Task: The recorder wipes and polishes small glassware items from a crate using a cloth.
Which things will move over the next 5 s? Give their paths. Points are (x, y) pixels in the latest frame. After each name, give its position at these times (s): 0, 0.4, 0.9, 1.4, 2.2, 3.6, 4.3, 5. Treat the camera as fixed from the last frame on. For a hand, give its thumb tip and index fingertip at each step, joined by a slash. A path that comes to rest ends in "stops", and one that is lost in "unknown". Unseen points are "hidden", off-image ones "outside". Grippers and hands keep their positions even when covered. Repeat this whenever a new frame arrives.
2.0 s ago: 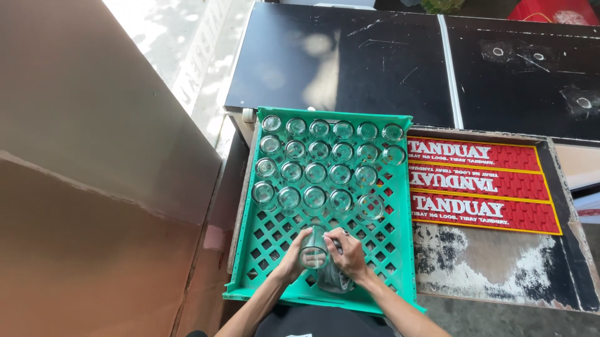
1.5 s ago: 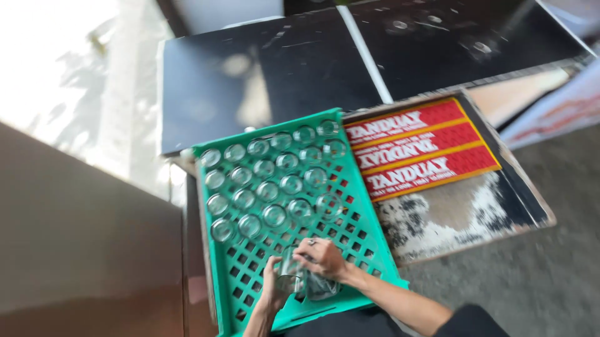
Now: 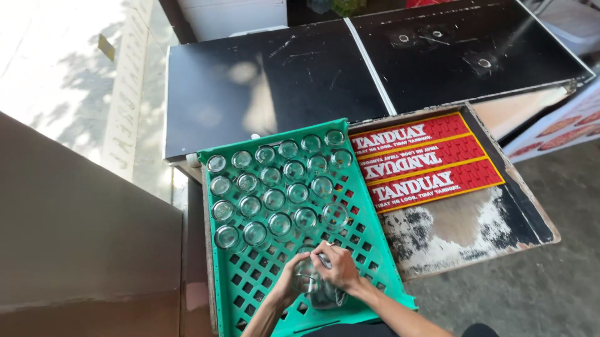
clear drinking glass: (306, 270) (304, 269) (304, 270) (302, 265) (303, 264) (351, 200) (346, 185) (344, 189)
gray cloth: (325, 287) (324, 287) (324, 288) (321, 287) (321, 287) (328, 300) stops
left hand: (305, 254)/(313, 260) (304, 252)/(314, 259) (302, 253)/(311, 259) (297, 250)/(312, 254) (298, 251)/(314, 254) (364, 210)/(342, 180) (351, 200)/(341, 174) (336, 197)/(317, 174)
right hand: (313, 256)/(316, 253) (312, 257)/(316, 253) (311, 259)/(314, 255) (311, 262)/(313, 256) (317, 248)/(320, 246) (303, 281)/(305, 275) stops

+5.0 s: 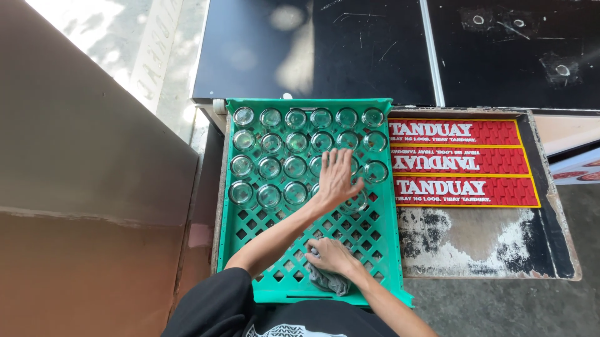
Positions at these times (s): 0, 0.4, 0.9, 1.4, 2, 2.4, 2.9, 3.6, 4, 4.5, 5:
clear drinking glass: (350, 167) (347, 168) (339, 171) (290, 231) (285, 247) (280, 242) (276, 242) (283, 248) (291, 254) stops
gray cloth: (327, 278) (327, 280) (329, 279) (324, 278) (327, 281) (331, 269) (344, 272) (321, 254) (315, 261) (314, 262) (322, 255)
left hand: (361, 180)/(348, 151) (356, 181)/(336, 159) (351, 180)/(330, 153) (277, 208)/(307, 214) (277, 228)/(297, 233) (274, 223)/(294, 225) (270, 225)/(290, 225) (282, 235)/(293, 237) (294, 241)/(301, 238) (297, 247)/(302, 245) (298, 246)/(306, 246)
right hand: (306, 255)/(311, 250) (306, 259)/(312, 248) (312, 261)/(313, 249) (307, 259)/(311, 252) (308, 262)/(314, 253) (307, 287)/(307, 277) (315, 286)/(320, 268) (309, 238)/(314, 230) (304, 249)/(304, 242) (302, 244)/(301, 234) (306, 246)/(306, 240)

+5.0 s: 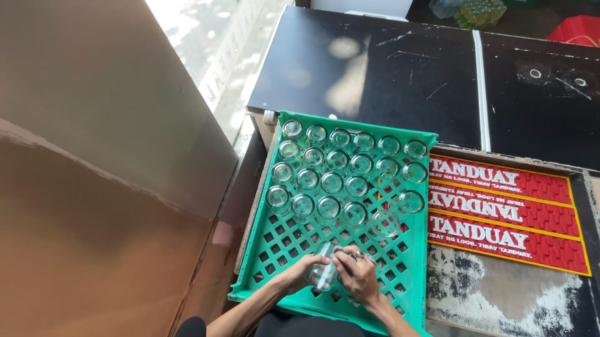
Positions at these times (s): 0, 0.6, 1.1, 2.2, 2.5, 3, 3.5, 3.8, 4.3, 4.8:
left hand: (327, 259)/(333, 262) (325, 253)/(332, 260) (325, 255)/(326, 246) (324, 247)/(335, 256) (330, 245)/(335, 250) (328, 246)/(329, 249) (331, 246)/(337, 250) (327, 247)/(337, 257) (331, 249)/(339, 258) (324, 245)/(334, 254)
right hand: (336, 260)/(337, 254) (338, 249)/(339, 245) (338, 248)/(343, 243) (340, 248)/(342, 245) (334, 256)/(337, 251) (336, 255)/(340, 252) (335, 258)/(339, 254) (341, 249)/(345, 248) (345, 246)/(349, 243) (338, 249)/(343, 247)

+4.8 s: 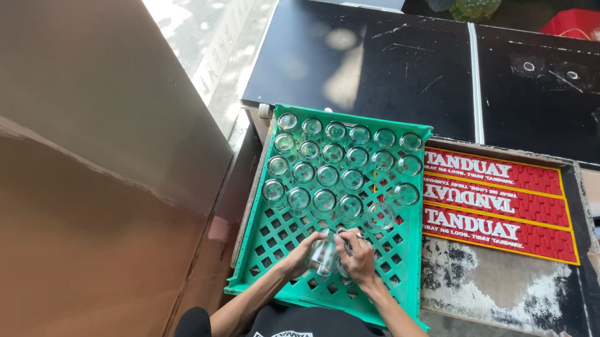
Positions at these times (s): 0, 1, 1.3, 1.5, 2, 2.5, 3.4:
clear drinking glass: (322, 253) (326, 242) (349, 203) (374, 184) (375, 180) (378, 184) (373, 185)
gray cloth: (345, 257) (350, 257) (344, 281) (339, 285) (339, 286) (338, 278) (343, 268)
left hand: (323, 234)/(332, 243) (328, 231)/(332, 242) (359, 206)/(350, 180) (386, 198)/(373, 166) (386, 194)/(370, 164) (381, 200)/(376, 170) (379, 191)/(371, 169)
right hand: (337, 238)/(342, 236) (346, 232)/(350, 230) (319, 261)/(324, 254) (318, 266)/(322, 262) (317, 266)/(321, 261) (320, 266)/(322, 257) (328, 240)/(333, 236)

